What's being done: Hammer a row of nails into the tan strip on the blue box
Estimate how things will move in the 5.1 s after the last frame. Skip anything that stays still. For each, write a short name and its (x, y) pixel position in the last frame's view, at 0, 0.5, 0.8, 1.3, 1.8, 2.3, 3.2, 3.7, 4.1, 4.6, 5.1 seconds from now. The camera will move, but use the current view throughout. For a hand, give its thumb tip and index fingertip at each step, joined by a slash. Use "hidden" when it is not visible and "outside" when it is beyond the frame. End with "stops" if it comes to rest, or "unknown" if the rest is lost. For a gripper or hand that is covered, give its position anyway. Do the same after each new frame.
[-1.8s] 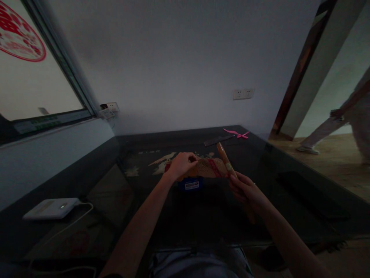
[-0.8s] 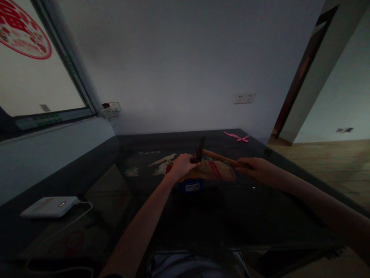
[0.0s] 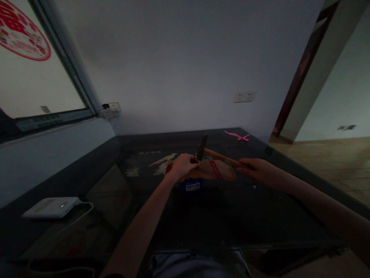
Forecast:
wooden-handled hammer: (223, 158) (224, 154) (227, 159) (236, 164) (220, 155) (218, 156) (218, 155) (225, 153) (243, 164) (250, 171) (247, 171)
left hand: (198, 164)/(198, 163) (198, 164)/(198, 163) (199, 163)/(198, 162) (198, 163)/(198, 161) (197, 164)/(196, 163) (196, 165)/(196, 163) (197, 165)/(195, 163) (197, 165)/(196, 163) (172, 158)/(172, 156) (168, 169)/(170, 166) (184, 189)/(186, 175)
right hand: (236, 169)/(239, 173) (234, 167)/(241, 172) (237, 173)/(243, 178) (243, 177)/(242, 181) (233, 166)/(235, 171) (231, 165)/(233, 169) (230, 165)/(230, 170) (236, 168)/(243, 174) (245, 176)/(242, 172) (246, 178)/(244, 175) (244, 180)/(242, 178)

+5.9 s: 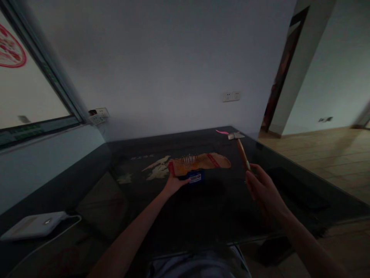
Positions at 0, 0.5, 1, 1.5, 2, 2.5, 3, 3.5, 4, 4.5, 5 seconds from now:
wooden-handled hammer: (246, 161) (255, 168) (236, 182) (219, 174) stops
blue box topped with a nailed tan strip: (194, 167) (210, 158) (215, 155) stops
left hand: (190, 179)/(185, 167) (208, 167)/(201, 155) (204, 165)/(199, 159) (199, 171)/(198, 182) (198, 173)/(197, 181) (199, 174)/(197, 181) (199, 175)/(197, 181) (200, 176)/(198, 181) (204, 186)/(199, 184) stops
right hand: (245, 173)/(243, 169) (261, 182)/(263, 177) (243, 189)/(241, 185) (224, 177)/(223, 173) (222, 174)/(219, 171) (221, 175)/(219, 173) (222, 175)/(219, 173) (222, 174)/(219, 172) (225, 173)/(222, 171) stops

